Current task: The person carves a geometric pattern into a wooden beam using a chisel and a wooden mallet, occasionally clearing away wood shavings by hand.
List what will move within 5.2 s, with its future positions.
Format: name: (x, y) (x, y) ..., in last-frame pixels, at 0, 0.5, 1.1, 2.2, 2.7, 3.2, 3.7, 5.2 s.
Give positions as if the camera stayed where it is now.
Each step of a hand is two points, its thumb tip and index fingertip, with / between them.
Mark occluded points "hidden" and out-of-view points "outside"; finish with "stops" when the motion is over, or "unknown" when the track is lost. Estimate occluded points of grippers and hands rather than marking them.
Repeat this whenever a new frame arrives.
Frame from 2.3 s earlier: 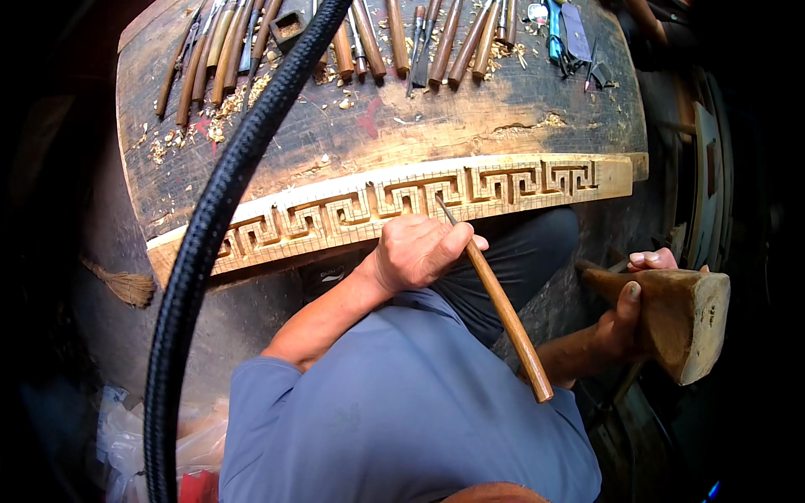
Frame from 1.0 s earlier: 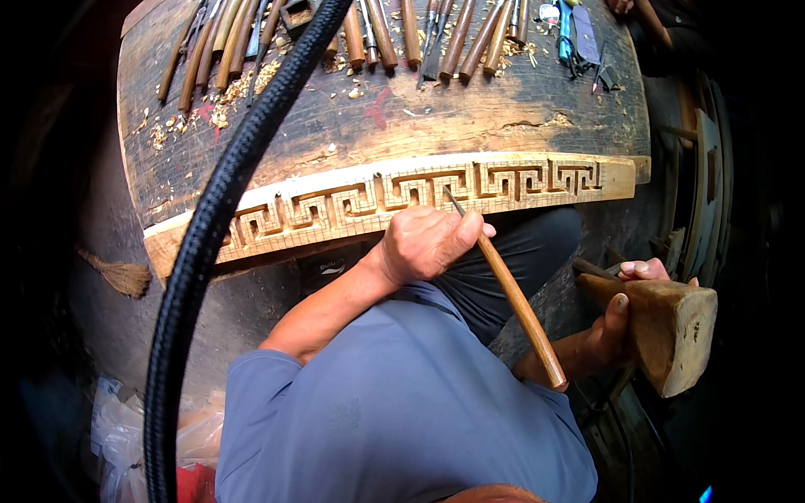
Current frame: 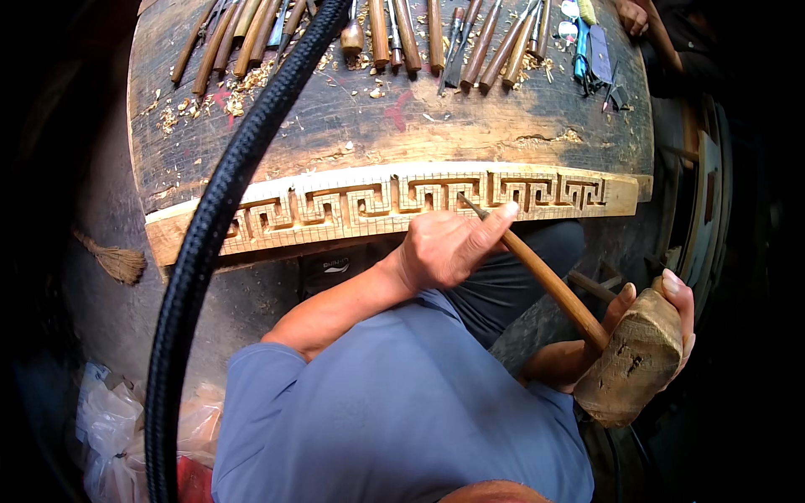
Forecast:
long wooden-handled chisel: (538, 270) (526, 288) (509, 293) (538, 251) (528, 214) (523, 217) (502, 292) (522, 289)
wooden mallet: (638, 348) (649, 384) (645, 378) (694, 358) (714, 351) (633, 247) (664, 281) (583, 144)
left hand: (502, 234)/(506, 211) (500, 255)/(503, 231) (493, 259)/(498, 232) (499, 221)/(503, 203) (499, 208)/(499, 189) (493, 208)/(492, 188) (484, 253)/(491, 232) (464, 237)/(488, 220)
right hand: (638, 283)/(695, 321) (636, 336)/(696, 393) (625, 329)/(692, 376) (673, 291)/(729, 314) (673, 283)/(727, 266) (629, 248)/(712, 223) (623, 240)/(660, 231) (566, 388)/(535, 332)

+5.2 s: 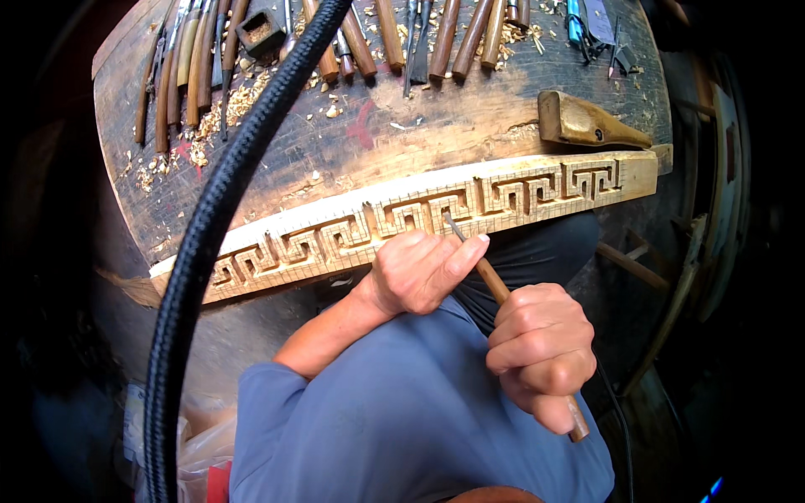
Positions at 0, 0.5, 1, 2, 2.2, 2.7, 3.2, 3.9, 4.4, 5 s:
long wooden-handled chisel: (514, 321) (517, 315) (519, 314) (497, 335) (487, 332) (509, 324) (529, 297) (584, 350) (608, 332) (545, 330)
left hand: (458, 251)/(480, 235) (459, 245)/(479, 230) (470, 242)/(482, 222) (470, 257)/(475, 246) (468, 257)/(477, 250) (462, 245)/(484, 229) (463, 237)/(483, 205) (462, 258)/(468, 247) (481, 256)/(487, 244) (515, 266)/(530, 247)
right hand: (539, 446)/(524, 370) (557, 436)/(523, 367) (562, 430)/(524, 357) (488, 417)/(490, 371) (455, 436)/(488, 387) (535, 446)/(513, 371) (600, 380)/(536, 327) (654, 459)/(610, 416) (640, 444)/(607, 393) (565, 448)/(551, 385)

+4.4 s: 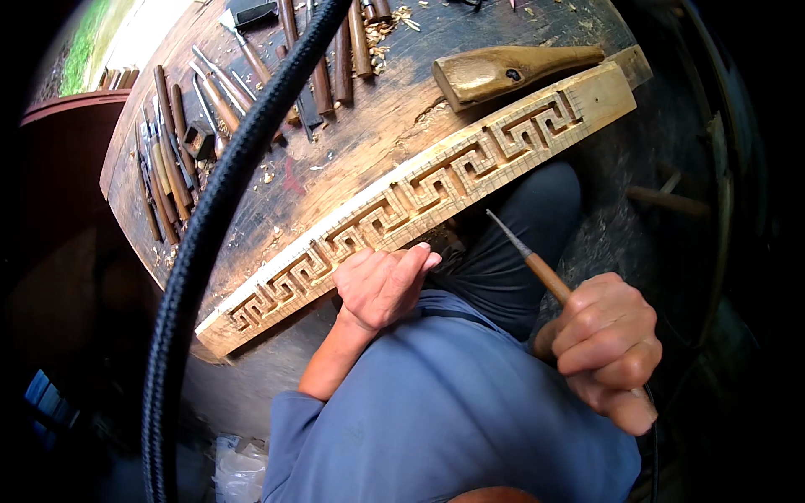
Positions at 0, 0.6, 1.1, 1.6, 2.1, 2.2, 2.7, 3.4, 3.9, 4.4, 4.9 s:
long wooden-handled chisel: (567, 302) (495, 314) (571, 272) (563, 240) (560, 233) (554, 237) (550, 241) (543, 226) (523, 265) (583, 246) (570, 237)
left hand: (434, 254)/(425, 242) (469, 253)/(465, 231) (508, 235)/(518, 201) (502, 220)/(516, 194) (503, 219)/(512, 188) (499, 218)/(508, 190) (507, 220)/(518, 193) (497, 226)/(502, 182) (511, 225)/(511, 196) (519, 232)/(523, 196) (513, 218)/(520, 182)
right hand: (632, 448)/(590, 376) (520, 452)/(515, 375) (625, 406)/(587, 333) (652, 334)/(595, 304) (656, 316)/(588, 290) (627, 328)/(576, 292) (601, 349)/(561, 301) (590, 273)/(550, 268) (487, 401)/(502, 322) (664, 357)/(614, 287) (671, 313)/(585, 282)

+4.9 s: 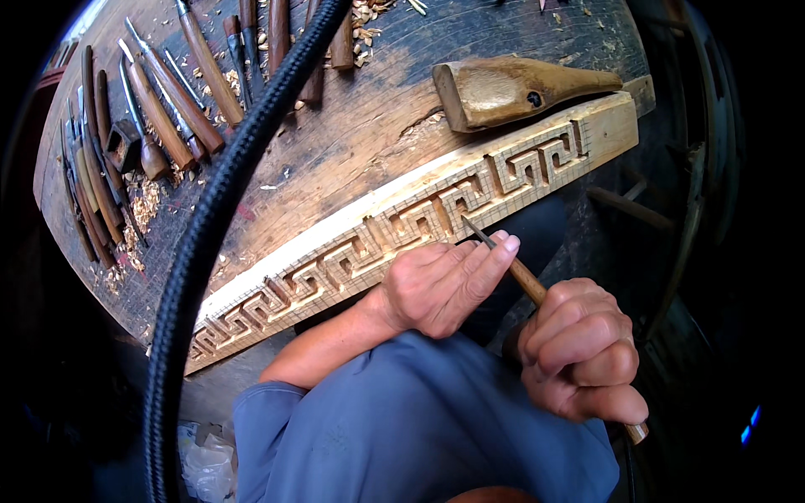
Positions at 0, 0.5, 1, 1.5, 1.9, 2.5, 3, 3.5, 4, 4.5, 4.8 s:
long wooden-handled chisel: (557, 321) (529, 334) (525, 338) (569, 319) (566, 304) (569, 293) (551, 304) (564, 304) (566, 301) (578, 295) (563, 320)
left hand: (489, 262)/(509, 236) (486, 270)/(491, 233) (495, 272)/(513, 237) (506, 241)/(530, 216) (504, 248)/(521, 204) (496, 239)/(516, 203) (501, 248)/(517, 218) (507, 245)/(531, 218) (503, 240)/(521, 210) (508, 241)/(530, 215) (498, 259)/(529, 226)
right hand: (630, 433)/(566, 373) (551, 464)/(518, 364) (485, 480)/(507, 398) (608, 492)/(572, 391) (618, 468)/(573, 364) (613, 425)/(571, 340) (579, 450)/(567, 374) (614, 467)/(572, 373) (608, 467)/(572, 362) (645, 420)/(589, 356) (606, 473)/(582, 402)

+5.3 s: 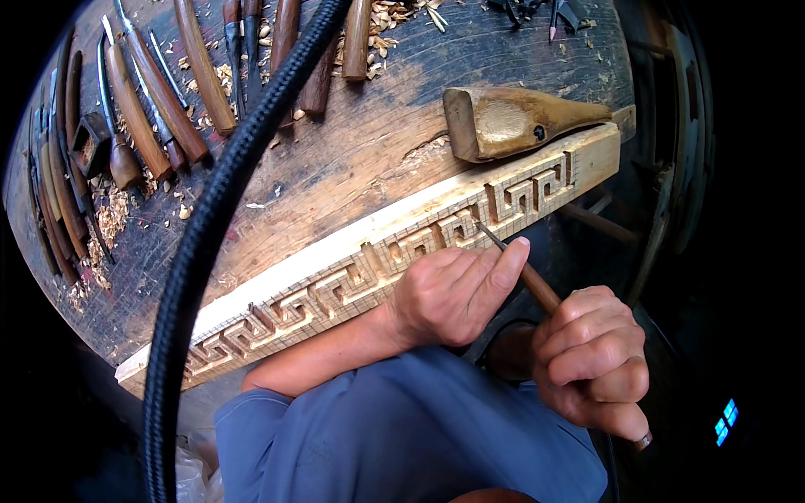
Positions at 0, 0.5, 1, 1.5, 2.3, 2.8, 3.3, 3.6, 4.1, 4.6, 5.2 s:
long wooden-handled chisel: (567, 324) (568, 316) (564, 329) (587, 366) (635, 341) (554, 389) (510, 383) (514, 373) (524, 363) (528, 361) (517, 362)
carved wooden beam: (374, 262) (374, 262) (374, 262) (374, 262) (382, 249) (315, 292) (345, 283) stops
left hand: (494, 266)/(520, 237) (493, 265)/(509, 224) (487, 260)/(513, 234) (470, 294)/(485, 278) (436, 255)/(430, 185) (360, 293)/(326, 247) (483, 297)/(497, 290) (481, 287)/(502, 279) (487, 281)/(509, 269) (487, 275)/(507, 264) (500, 291)/(512, 283)
right hand: (633, 447)/(582, 386) (644, 421)/(577, 365) (581, 448)/(567, 368) (654, 432)/(600, 410) (663, 420)/(633, 378) (617, 473)/(567, 429) (508, 502)/(501, 437) (510, 498)/(508, 429) (515, 467)/(520, 420) (545, 481)/(520, 419) (502, 489)/(513, 422)

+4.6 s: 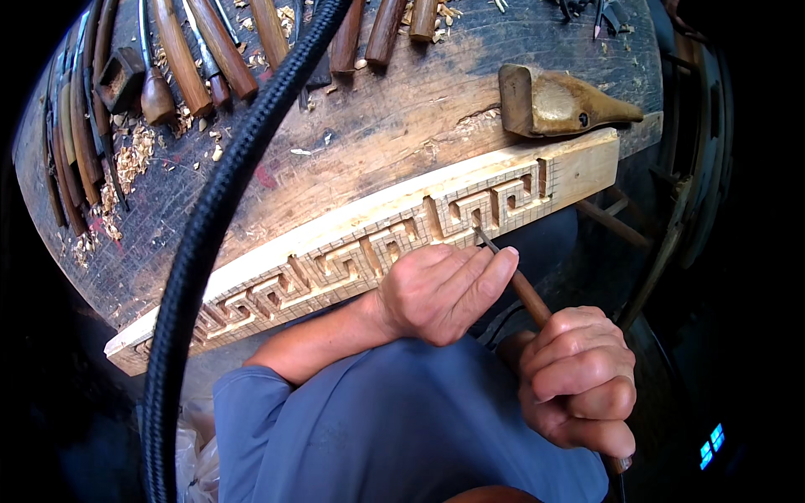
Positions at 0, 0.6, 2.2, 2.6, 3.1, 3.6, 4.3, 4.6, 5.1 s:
long wooden-handled chisel: (555, 336) (541, 346) (567, 378) (584, 349) (587, 329) (594, 320) (603, 336) (595, 337) (582, 341)
left hand: (487, 272)/(508, 249) (502, 288)/(517, 266) (512, 305)/(534, 281) (508, 296)/(534, 265) (512, 282)/(532, 254) (515, 276)/(526, 246) (529, 286)/(540, 258) (530, 283)/(537, 257) (522, 280)/(521, 251)
right hand: (623, 452)/(564, 403) (566, 492)/(549, 421) outside/(570, 451) (645, 499)/(601, 419) (660, 495)/(611, 402) (665, 429)/(609, 393) (699, 469)/(633, 418) (675, 491)/(618, 416) (614, 457)/(585, 414)

